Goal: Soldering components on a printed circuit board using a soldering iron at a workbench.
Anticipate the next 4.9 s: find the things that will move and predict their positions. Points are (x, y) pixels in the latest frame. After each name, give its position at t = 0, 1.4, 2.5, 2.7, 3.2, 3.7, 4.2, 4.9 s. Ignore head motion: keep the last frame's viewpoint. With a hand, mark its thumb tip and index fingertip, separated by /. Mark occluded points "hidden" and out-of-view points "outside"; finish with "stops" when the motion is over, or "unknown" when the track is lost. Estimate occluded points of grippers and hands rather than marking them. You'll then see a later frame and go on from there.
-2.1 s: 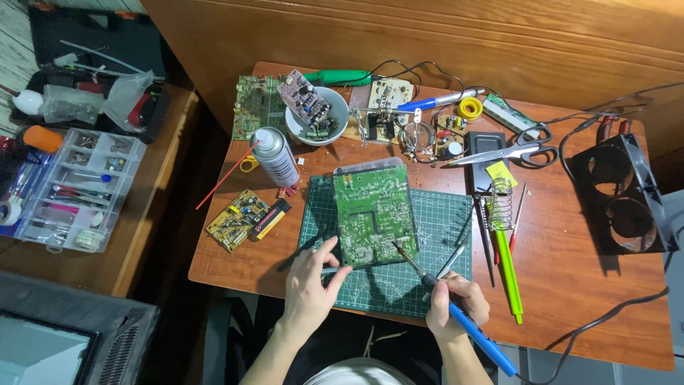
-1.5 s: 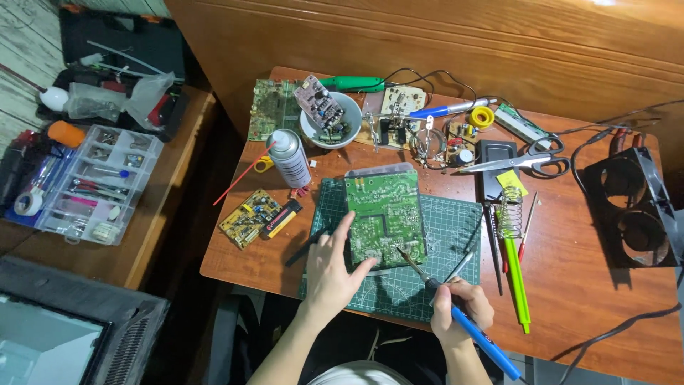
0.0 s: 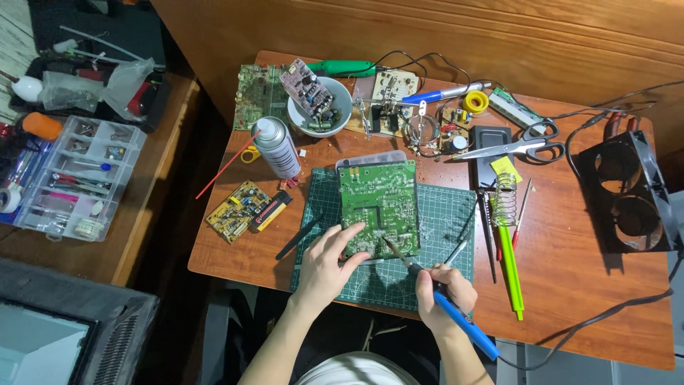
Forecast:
blue soldering iron: (442, 301) (442, 299) (438, 298) (436, 297) (444, 296) (434, 290) (442, 299) (446, 312)
left hand: (367, 254)/(362, 225) (368, 255)/(362, 229) (368, 254)/(362, 231) (367, 255)/(362, 231) (367, 254)/(351, 250) (368, 255)/(349, 253) (368, 256)/(353, 250) (364, 266)/(350, 230)
right hand: (425, 272)/(429, 286) (427, 274)/(431, 285) (422, 273)/(427, 284) (420, 272)/(424, 284) (431, 272)/(434, 280) (413, 270)/(420, 272) (428, 275)/(432, 286) (430, 287)/(434, 296)

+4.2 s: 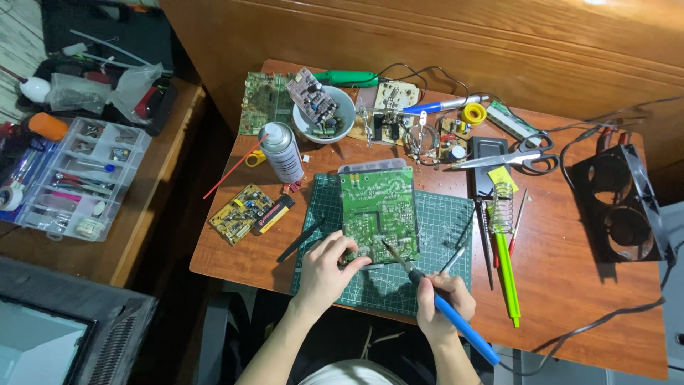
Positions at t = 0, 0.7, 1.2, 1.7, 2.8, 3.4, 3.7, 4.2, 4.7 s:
blue soldering iron: (440, 303) (444, 315) (444, 314) (434, 313) (427, 320) stops
left hand: (368, 259)/(353, 253) (364, 269)/(351, 233) (361, 265)/(351, 234) (359, 266)/(352, 236) stops
right hand: (427, 278)/(431, 290) (429, 290)/(433, 299) (428, 289)/(430, 303) (417, 288)/(421, 301) (409, 294)/(414, 306) stops

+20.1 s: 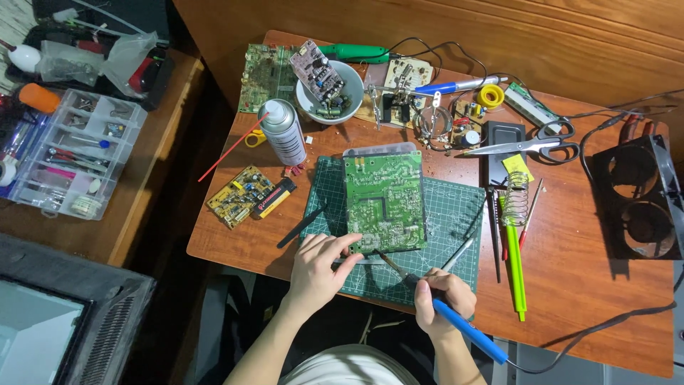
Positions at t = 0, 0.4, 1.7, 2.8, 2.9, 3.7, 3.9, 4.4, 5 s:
blue soldering iron: (440, 306) (447, 307) (450, 311) (471, 311) (486, 303) (492, 321) (492, 322) (497, 322) (480, 318)
thin translucent plastic strip: (361, 262) (358, 265) (351, 264) (352, 265) (353, 264) (352, 263) (345, 261) stops
left hand: (361, 254)/(360, 237) (360, 254)/(360, 240) (360, 256)/(356, 229) (363, 257)/(358, 235) (366, 260)/(359, 233) (360, 271)/(345, 264) (327, 228)/(316, 210) (308, 223)/(307, 220) (391, 303)/(393, 291)
right hand: (424, 281)/(426, 291) (431, 281)/(434, 294) (432, 283)/(435, 294) (454, 283)/(454, 290) (475, 278)/(480, 276) (482, 299)/(487, 295) (483, 299)/(486, 293) (488, 300)/(490, 296) (470, 296)/(473, 292)

